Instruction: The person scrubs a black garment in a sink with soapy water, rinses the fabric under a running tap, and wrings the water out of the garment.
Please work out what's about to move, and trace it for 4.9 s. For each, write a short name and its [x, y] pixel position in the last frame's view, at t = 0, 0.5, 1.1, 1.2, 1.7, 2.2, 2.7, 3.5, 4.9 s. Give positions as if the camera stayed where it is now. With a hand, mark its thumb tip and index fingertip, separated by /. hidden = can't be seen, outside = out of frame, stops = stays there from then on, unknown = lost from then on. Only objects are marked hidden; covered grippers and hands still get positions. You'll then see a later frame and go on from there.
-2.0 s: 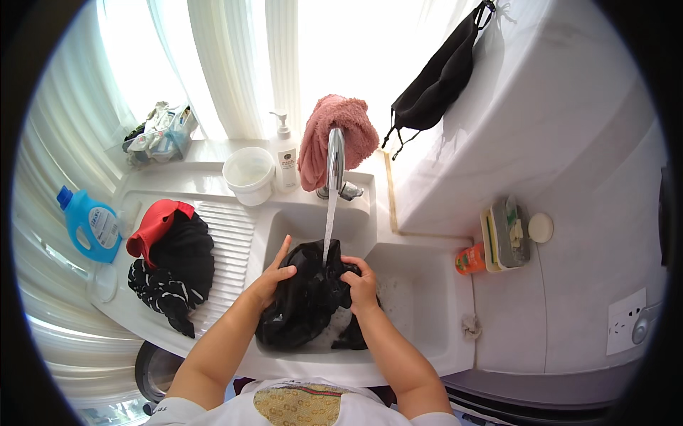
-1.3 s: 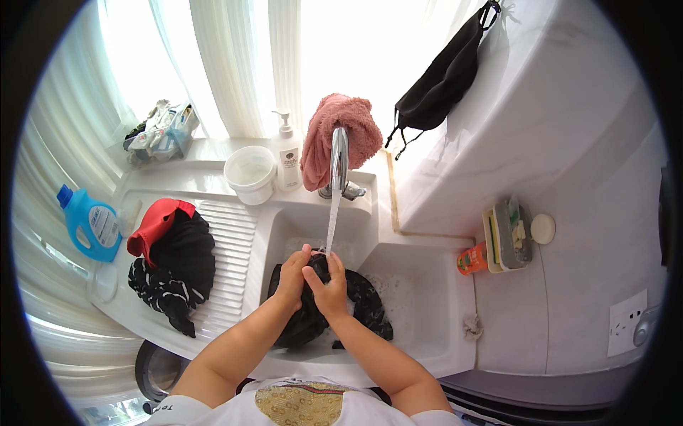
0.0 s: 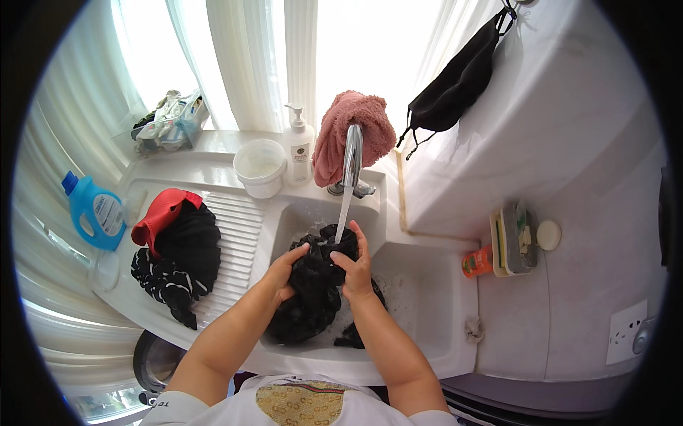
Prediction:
black garment: [316, 285] [323, 289] [324, 302] [329, 302] [344, 313] [326, 302] [323, 294] [326, 313] [323, 314]
left hand: [310, 249]/[317, 243] [316, 246]/[321, 246] [325, 257]/[328, 262] [335, 263]/[333, 270] [334, 309]/[321, 287] [316, 281]/[300, 257] [317, 265]/[315, 243] [320, 247]/[322, 255] [316, 253]/[312, 265]
right hand: [336, 252]/[347, 227] [348, 264]/[349, 249] [335, 260]/[341, 261] [342, 264]/[348, 267] [355, 294]/[366, 278] [338, 268]/[330, 258] [345, 274]/[345, 262] [324, 250]/[327, 257] [332, 260]/[326, 266]

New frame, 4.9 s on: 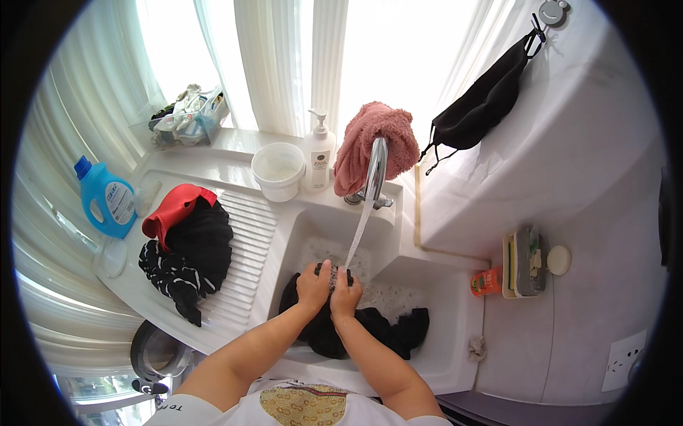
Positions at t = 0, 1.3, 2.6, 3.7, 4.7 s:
black garment: [329, 322] [363, 305] [340, 304] [369, 305] [360, 303]
left hand: [327, 261]/[321, 271] [338, 312]/[335, 282] [317, 282]/[323, 263] [333, 304]/[338, 271] [331, 280]/[330, 267]
right hand: [342, 268]/[336, 273] [392, 275]/[408, 264] [366, 287]/[368, 262] [408, 273]/[412, 276] [379, 289]/[383, 276]

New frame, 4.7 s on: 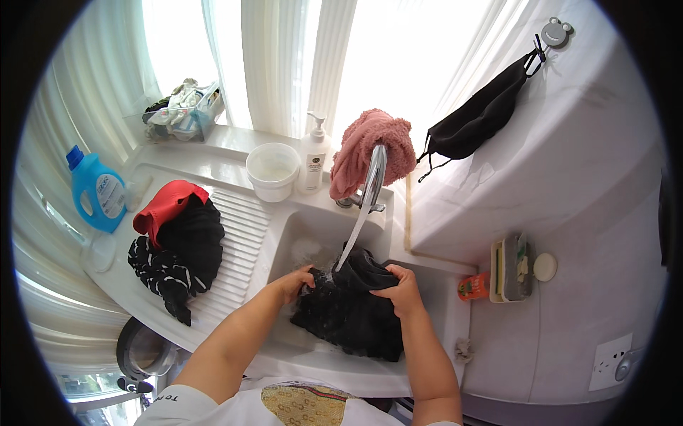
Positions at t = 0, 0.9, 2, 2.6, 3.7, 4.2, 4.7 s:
black garment: [350, 305] [357, 305] [333, 304] [359, 315] [342, 306] [335, 299] [354, 308]
left hand: [321, 281]/[321, 269] [319, 291]/[323, 275] [324, 262]/[316, 256] [320, 272]/[320, 281] [293, 292]/[289, 281] [315, 253]/[305, 244] [323, 269]/[315, 276]
right hand: [370, 291]/[374, 279] [397, 285]/[387, 262] [355, 259]/[343, 257] [328, 274]/[329, 278] [375, 308]/[378, 300] [352, 256]/[354, 251] [325, 276]/[328, 282]

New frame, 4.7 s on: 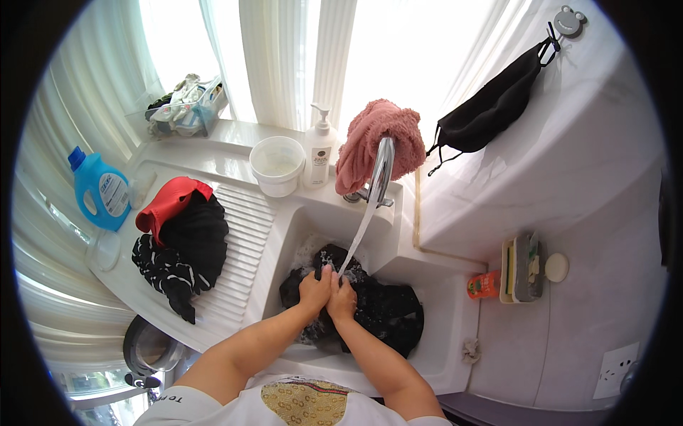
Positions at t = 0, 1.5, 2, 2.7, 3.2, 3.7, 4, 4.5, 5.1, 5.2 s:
black garment: [361, 305] [339, 286] [341, 295] [349, 279] [358, 292] [332, 278] [350, 296] [350, 294] [353, 309] [353, 309]
left hand: [329, 265]/[321, 271] [308, 255]/[303, 244] [331, 263]/[307, 236] [353, 221]/[348, 225] [317, 292]/[322, 262] [307, 252]/[331, 232] [326, 292]/[306, 233] [313, 277]/[331, 244] [328, 264]/[328, 274] [329, 266]/[328, 275]
right hand: [332, 272]/[335, 277] [358, 237]/[357, 233] [326, 239]/[329, 231] [369, 276]/[374, 259] [404, 300]/[396, 283] [345, 290]/[366, 244] [366, 279]/[366, 271] [382, 290]/[382, 275] [341, 268]/[342, 271] [341, 268]/[342, 272]

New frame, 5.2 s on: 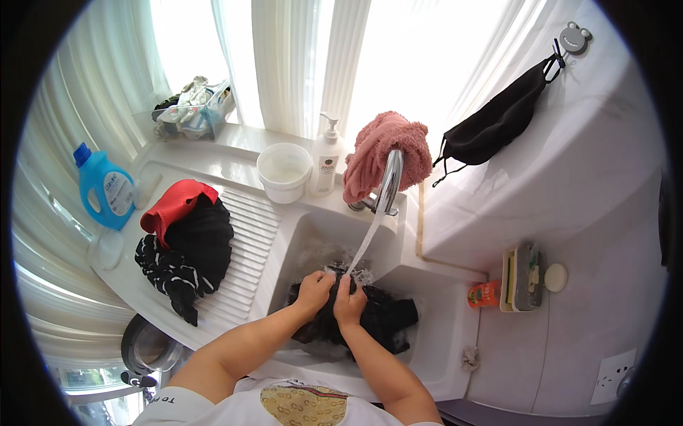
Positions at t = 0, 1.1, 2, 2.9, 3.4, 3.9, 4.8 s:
black garment: [354, 315] [364, 309] [354, 311] [338, 311] [359, 310] [348, 309] [387, 291]
left hand: [331, 272]/[330, 281] [321, 333]/[329, 282] [322, 302]/[338, 283] [315, 291]/[312, 268] [327, 309]/[334, 266] [327, 299]/[324, 279] [348, 309]/[337, 266]
right hand: [343, 275]/[344, 279] [328, 334]/[333, 287] [348, 340]/[375, 291] [361, 304]/[365, 280] [323, 312]/[335, 274] [332, 325]/[351, 284] [469, 288]/[485, 241]

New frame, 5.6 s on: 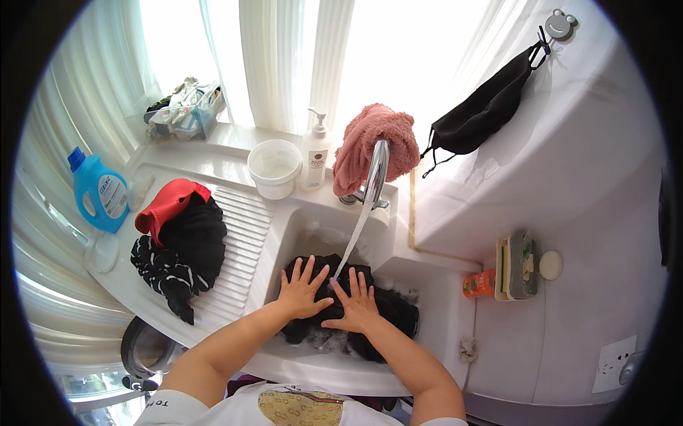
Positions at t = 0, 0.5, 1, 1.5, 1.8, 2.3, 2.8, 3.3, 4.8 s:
black garment: [344, 305] [358, 310] [348, 306] [351, 308] [354, 316] [351, 305] [350, 304] [354, 310] [344, 299]
left hand: [326, 303]/[324, 268] [327, 298]/[321, 279] [325, 281]/[321, 264] [314, 318]/[319, 272] [311, 309]/[317, 274] [324, 310]/[326, 268] [334, 293]/[332, 267] [328, 285]/[321, 270] [329, 338]/[332, 309]
right hand: [328, 325]/[335, 279] [322, 314]/[326, 284] [367, 220]/[383, 199] [321, 313]/[332, 270] [322, 321]/[336, 284] [353, 349]/[357, 303] [342, 331]/[346, 292] [330, 314]/[335, 281] [338, 349]/[339, 311]

